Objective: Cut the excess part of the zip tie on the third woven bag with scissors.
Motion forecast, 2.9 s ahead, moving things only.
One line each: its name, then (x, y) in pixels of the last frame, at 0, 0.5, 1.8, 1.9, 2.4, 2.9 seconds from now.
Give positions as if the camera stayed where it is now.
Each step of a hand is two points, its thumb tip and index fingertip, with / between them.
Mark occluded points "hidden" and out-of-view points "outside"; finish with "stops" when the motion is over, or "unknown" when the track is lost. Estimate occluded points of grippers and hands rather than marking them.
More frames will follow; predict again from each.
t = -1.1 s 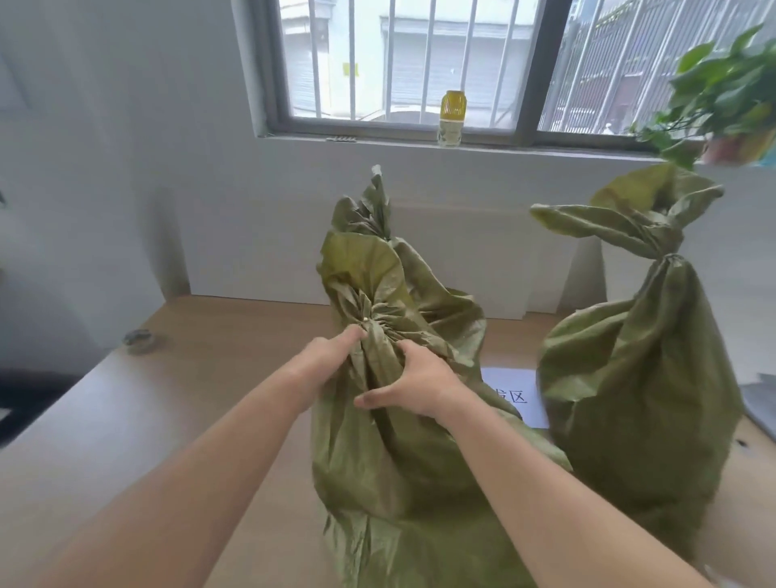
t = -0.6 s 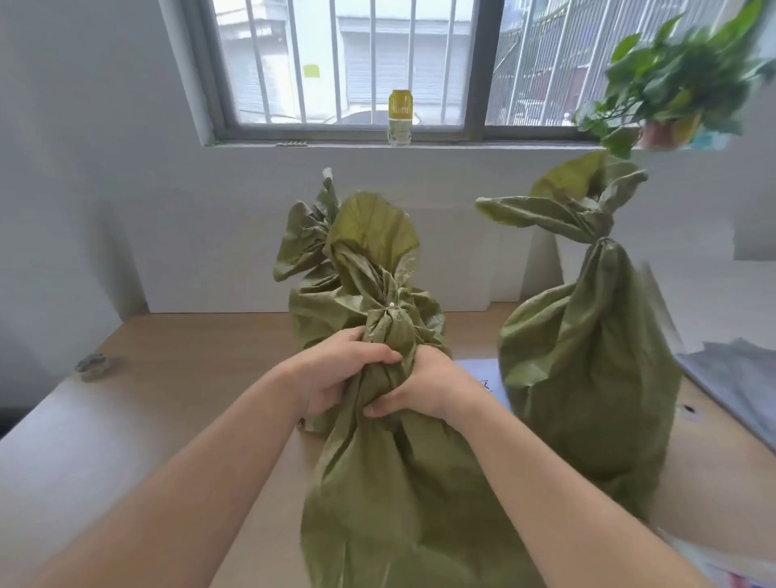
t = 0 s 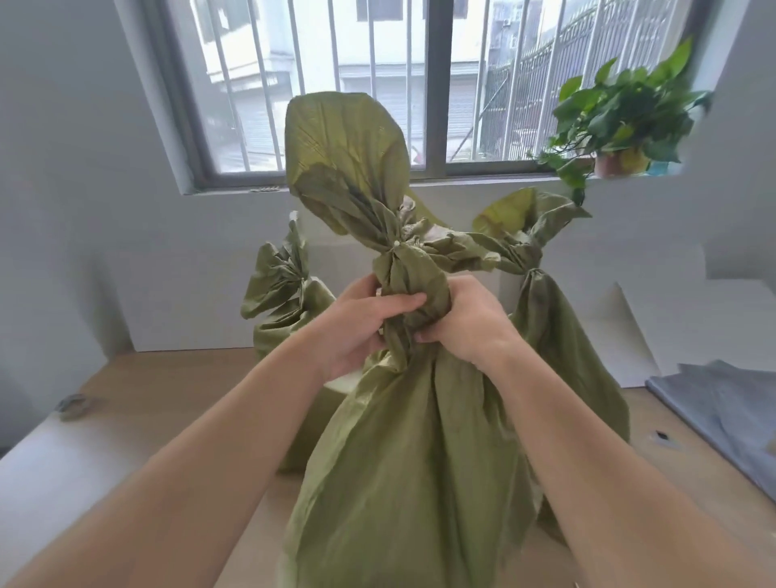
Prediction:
green woven bag tied with a zip tie: (412, 436) (442, 417) (440, 401) (429, 402) (418, 396) (418, 397)
left hand: (421, 303)/(421, 286) (441, 316)/(435, 292) (401, 433)/(377, 382) (392, 427)/(369, 382) (398, 464)/(363, 400) (366, 445)/(353, 393)
right hand: (415, 337)/(412, 309) (459, 310)/(441, 288) (430, 309)/(439, 300) (419, 311)/(427, 302) (417, 307)/(417, 297) (419, 310)/(422, 295)

